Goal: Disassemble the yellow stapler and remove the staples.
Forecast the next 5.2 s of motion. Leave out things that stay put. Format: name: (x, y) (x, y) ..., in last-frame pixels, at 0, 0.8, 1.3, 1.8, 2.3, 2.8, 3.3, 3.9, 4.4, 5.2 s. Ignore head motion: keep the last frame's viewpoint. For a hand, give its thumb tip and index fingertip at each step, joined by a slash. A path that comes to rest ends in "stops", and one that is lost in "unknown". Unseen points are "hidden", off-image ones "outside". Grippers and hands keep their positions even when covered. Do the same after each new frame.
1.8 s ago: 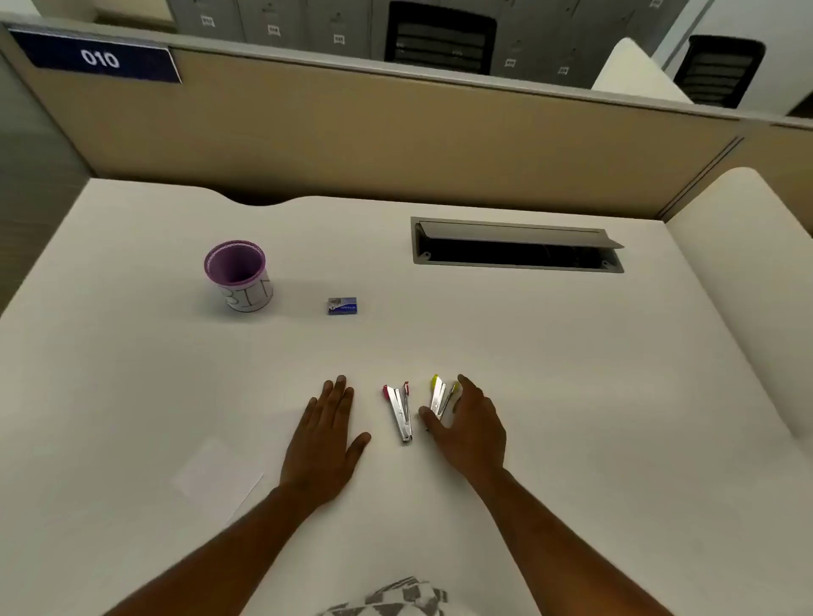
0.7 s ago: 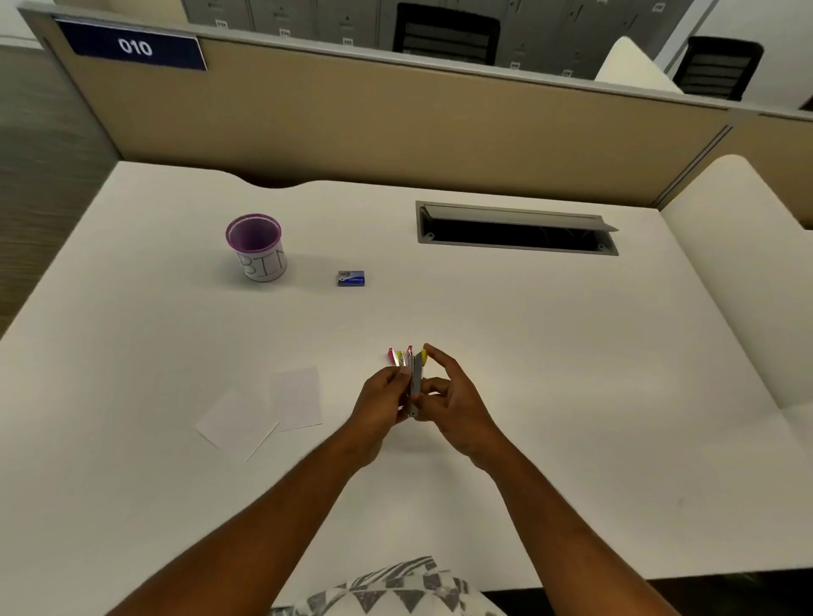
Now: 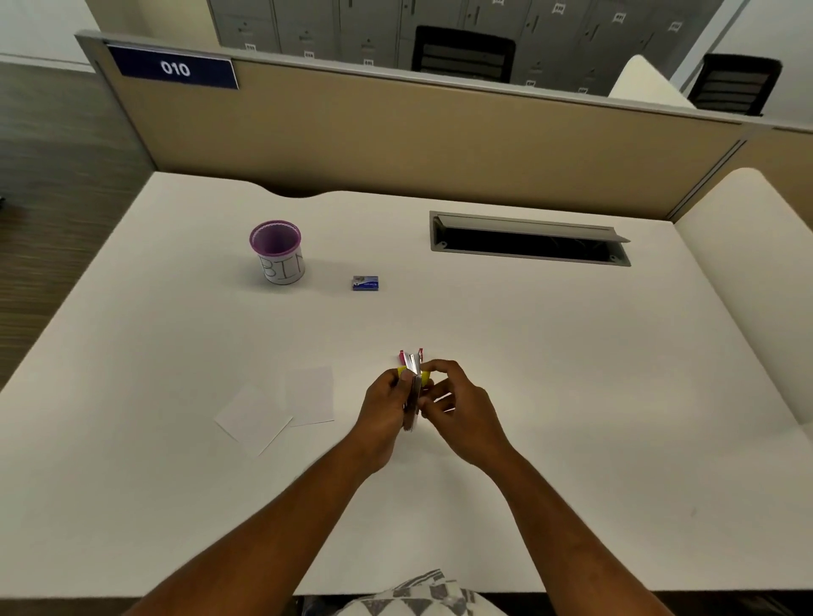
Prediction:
yellow stapler: (413, 394) (387, 386) (398, 397) (411, 406) (414, 404) (416, 406) (414, 413) (410, 412) (422, 410) (450, 428)
left hand: (408, 369)/(424, 377) (348, 346)/(372, 350) (378, 344)/(396, 352) (395, 348)/(421, 354) (401, 352)/(425, 353) (410, 355)/(430, 357) (407, 360)/(430, 359) (400, 364)/(409, 363) (409, 400)/(423, 393) (424, 417)/(435, 407)
right hand: (419, 399)/(422, 367) (423, 427)/(427, 426) (439, 390)/(427, 380) (405, 352)/(404, 351) (410, 357)/(408, 363) (411, 356)/(406, 357) (417, 367)/(412, 355) (423, 404)/(409, 393) (429, 416)/(432, 405) (464, 437)/(461, 430)

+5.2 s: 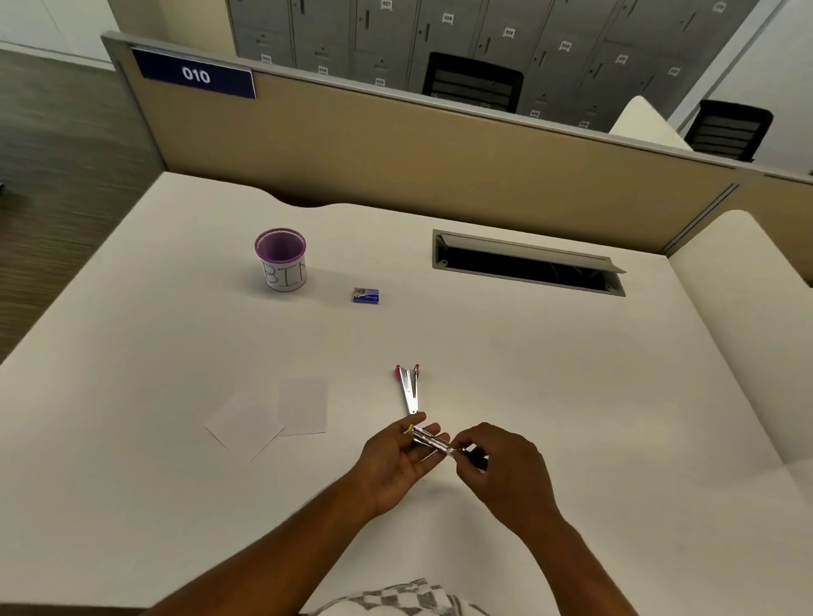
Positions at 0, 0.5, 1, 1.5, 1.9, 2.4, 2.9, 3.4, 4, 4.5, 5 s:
yellow stapler: (445, 447) (458, 440) (436, 428) (437, 433) (447, 454) (485, 496) (484, 495) (486, 438) (479, 428) (446, 430) (414, 406)
left hand: (419, 434)/(431, 425) (425, 437)/(433, 431) (424, 403)/(426, 397) (406, 406)/(414, 403) (419, 440)/(427, 445) (442, 471)/(443, 486) (437, 453)/(432, 470) (450, 402)/(445, 426) (441, 390)/(437, 412) (419, 391)/(425, 400) (400, 368)/(401, 353)
right hand: (459, 457)/(456, 450) (468, 443)/(464, 433) (456, 448)/(453, 437) (449, 442)/(448, 433) (464, 450)/(461, 444) (480, 481)/(475, 498) (476, 478)/(469, 500) (503, 427)/(479, 451) (491, 430)/(476, 445) (459, 434)/(463, 434) (433, 426)/(434, 424)

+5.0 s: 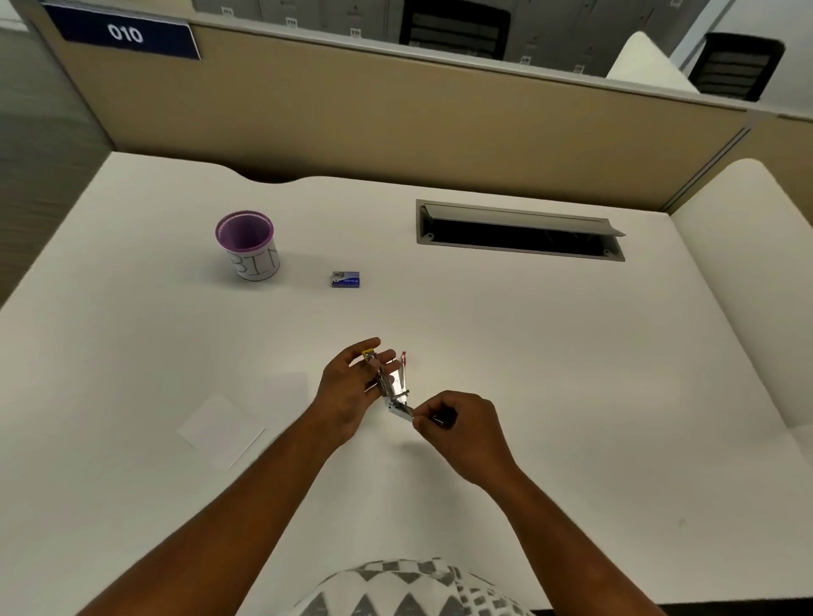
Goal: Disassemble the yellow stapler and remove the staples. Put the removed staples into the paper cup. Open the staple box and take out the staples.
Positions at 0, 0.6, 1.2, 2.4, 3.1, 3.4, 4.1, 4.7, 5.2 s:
yellow stapler: (396, 401) (435, 326) (426, 326) (431, 331) stops
tiny clump of staples: (430, 437) (430, 437) (430, 437) (425, 444) (342, 376) (319, 353) (249, 217) hidden hidden
left hand: (379, 360)/(381, 343) (373, 321)/(370, 299) (360, 411)/(340, 365) (348, 449)/(325, 400) (338, 379)/(344, 377) (311, 353)/(317, 353) (230, 320)/(219, 292) (226, 318)/(217, 291) (264, 339)/(248, 309)
right hand: (418, 421)/(418, 419) (449, 349)/(455, 326) (444, 352)/(444, 348) (429, 443)/(429, 439) (348, 382)/(345, 374) (323, 360)/(319, 349) (248, 224)/(250, 220) (273, 231)/(271, 227) (394, 347)/(387, 343)

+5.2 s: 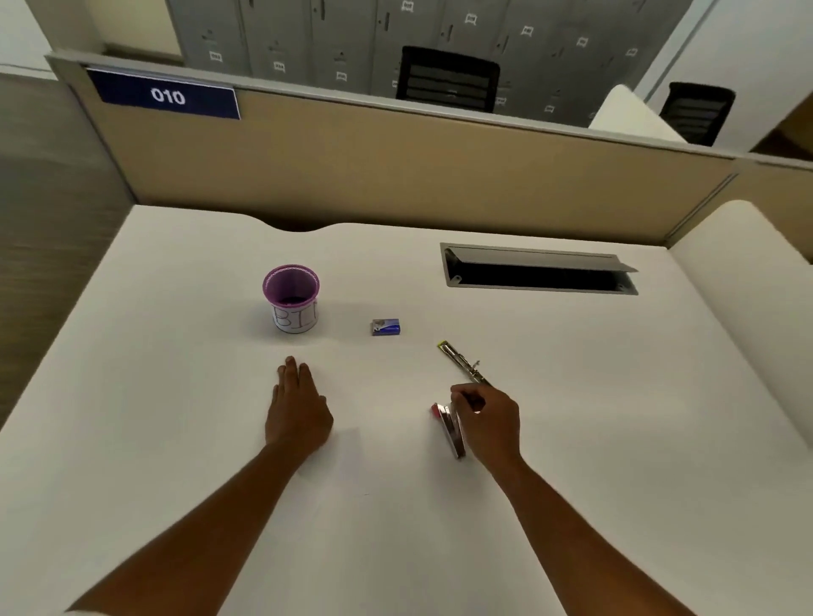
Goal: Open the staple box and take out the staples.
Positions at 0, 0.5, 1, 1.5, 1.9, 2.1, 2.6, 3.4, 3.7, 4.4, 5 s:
blue staple box: (385, 326) (385, 326) (385, 326) (390, 329) (406, 362) (414, 401) (428, 456) (444, 489) (437, 491) (445, 497) (448, 490)
left hand: (317, 395)/(297, 364) (340, 427)/(325, 393) (366, 347)/(365, 344) (376, 328)/(379, 327) (390, 363)/(391, 356) (401, 401)/(406, 383) (424, 457)/(423, 443) (451, 493)/(438, 486) (446, 496)/(443, 475) (461, 502)/(460, 486) (457, 488)/(456, 473)
right hand: (457, 399)/(451, 395) (458, 418)/(457, 420) (427, 352)/(422, 348) (402, 332)/(401, 326) (422, 362)/(425, 355) (433, 402)/(432, 382) (451, 455)/(448, 438) (476, 478)/(465, 467) (482, 483)/(481, 479) (473, 498)/(481, 501) (474, 493)/(479, 489)

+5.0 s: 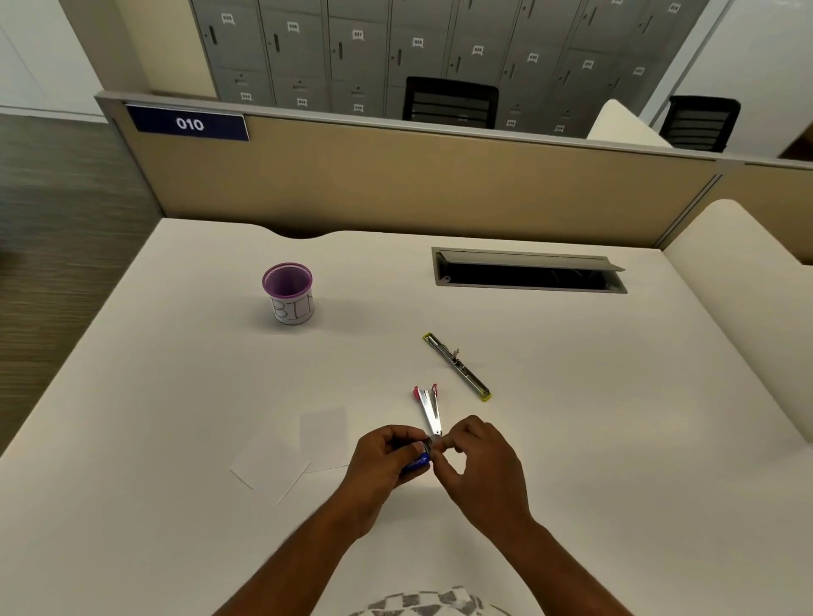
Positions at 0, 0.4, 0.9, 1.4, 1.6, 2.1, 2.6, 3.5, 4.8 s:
blue staple box: (414, 456) (422, 458) (416, 458) (424, 461) (423, 461) (429, 457) (435, 456) (426, 456) (428, 455)
silver strip of staples: hidden hidden hidden hidden hidden hidden (449, 444) (486, 465) hidden
left hand: (420, 451)/(420, 439) (426, 453)/(425, 438) (425, 453)/(424, 438) (427, 456)/(429, 439) (428, 455)/(429, 439) (432, 446)/(434, 438) (438, 444)/(439, 440) (424, 437)/(430, 437) (432, 449)/(440, 434)
right hand: (434, 455)/(440, 452) (438, 446)/(446, 446) (429, 456)/(437, 452) (440, 452)/(448, 453) (441, 452)/(448, 449) (455, 444)/(458, 446) (463, 446)/(463, 449) (497, 472)/(496, 480) (449, 452)/(448, 450)

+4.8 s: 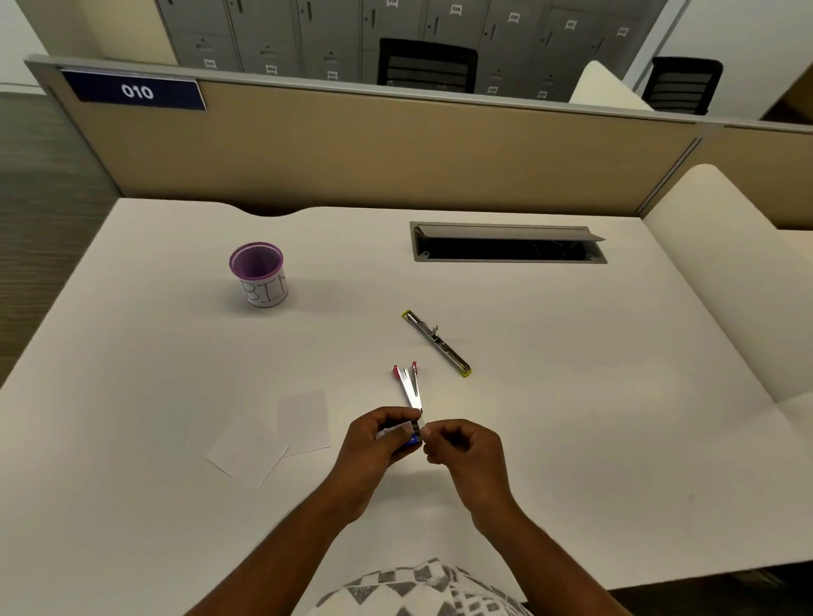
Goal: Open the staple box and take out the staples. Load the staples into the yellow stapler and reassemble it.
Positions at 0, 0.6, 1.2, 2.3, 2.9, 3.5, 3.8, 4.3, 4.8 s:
yellow stapler: (436, 343) (436, 343) (436, 343) (436, 343) (436, 343) (436, 343) (436, 343) (434, 344) (405, 458)
blue staple box: (405, 434) (397, 426) (396, 425) (377, 376) (359, 297) (350, 292) stops
left hand: (409, 428)/(417, 413) (406, 422)/(412, 406) (405, 421)/(409, 402) (387, 373)/(387, 356) (318, 333)/(314, 312) (335, 355)/(329, 335) (372, 366)/(368, 343) (376, 365)/(378, 347) (386, 414)/(395, 408)
right hand: (426, 430)/(426, 428) (421, 420)/(421, 416) (417, 421)/(411, 414) (390, 370)/(392, 365) (368, 292)/(372, 293) (431, 303)/(432, 311) (442, 346)/(457, 336) (441, 360)/(442, 358) (427, 458)/(433, 454)

